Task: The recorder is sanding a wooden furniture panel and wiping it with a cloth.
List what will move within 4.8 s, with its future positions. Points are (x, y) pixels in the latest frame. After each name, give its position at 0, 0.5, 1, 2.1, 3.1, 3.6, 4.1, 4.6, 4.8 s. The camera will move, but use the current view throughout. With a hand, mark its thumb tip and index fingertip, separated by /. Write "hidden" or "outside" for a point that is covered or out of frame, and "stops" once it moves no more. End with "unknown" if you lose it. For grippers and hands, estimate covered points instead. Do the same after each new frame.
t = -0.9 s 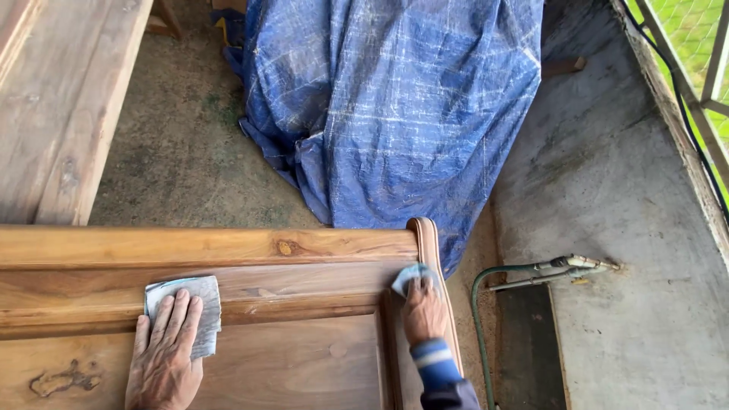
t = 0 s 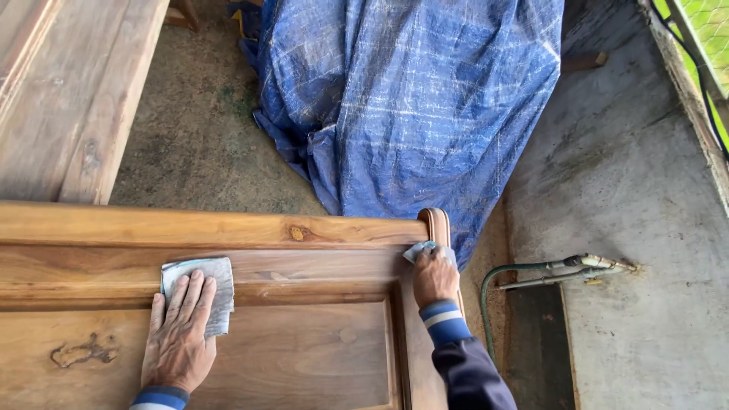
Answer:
folded grey sandpaper sheet: (199, 295) (201, 291) (198, 290) (199, 288) (341, 329) stops
small light blue sanding cloth: (428, 254) (406, 259) (416, 307) (421, 260) (408, 292) (410, 335) (419, 364) (419, 339) (419, 334)
left hand: (210, 324)/(209, 276) (211, 324)/(212, 274) (212, 324)/(210, 275) (213, 324)/(213, 274) (337, 356)/(353, 314) stops
right hand: (416, 258)/(419, 255) (410, 260)/(412, 255) (419, 326)/(419, 308) (421, 307)/(421, 293) (409, 309)/(406, 286) (408, 359)/(407, 324) (418, 382)/(417, 349) (414, 364)/(420, 330) (415, 355)/(417, 328)

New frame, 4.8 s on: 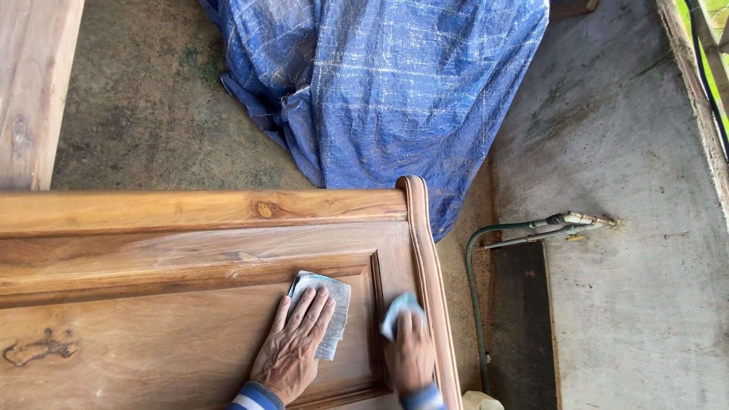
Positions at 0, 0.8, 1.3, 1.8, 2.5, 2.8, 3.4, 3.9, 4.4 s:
small light blue sanding cloth: (402, 315) (304, 240) (326, 243) (373, 239) (339, 247) (323, 233) (402, 233) (403, 317) (418, 379)
right hand: (399, 337)/(400, 310) (318, 254)/(301, 241) (332, 266)/(318, 245) (372, 259)/(356, 237) (347, 272)/(326, 249) (337, 255)/(321, 241) (402, 251)/(402, 241) (405, 333)/(411, 313) (415, 385)/(420, 360)

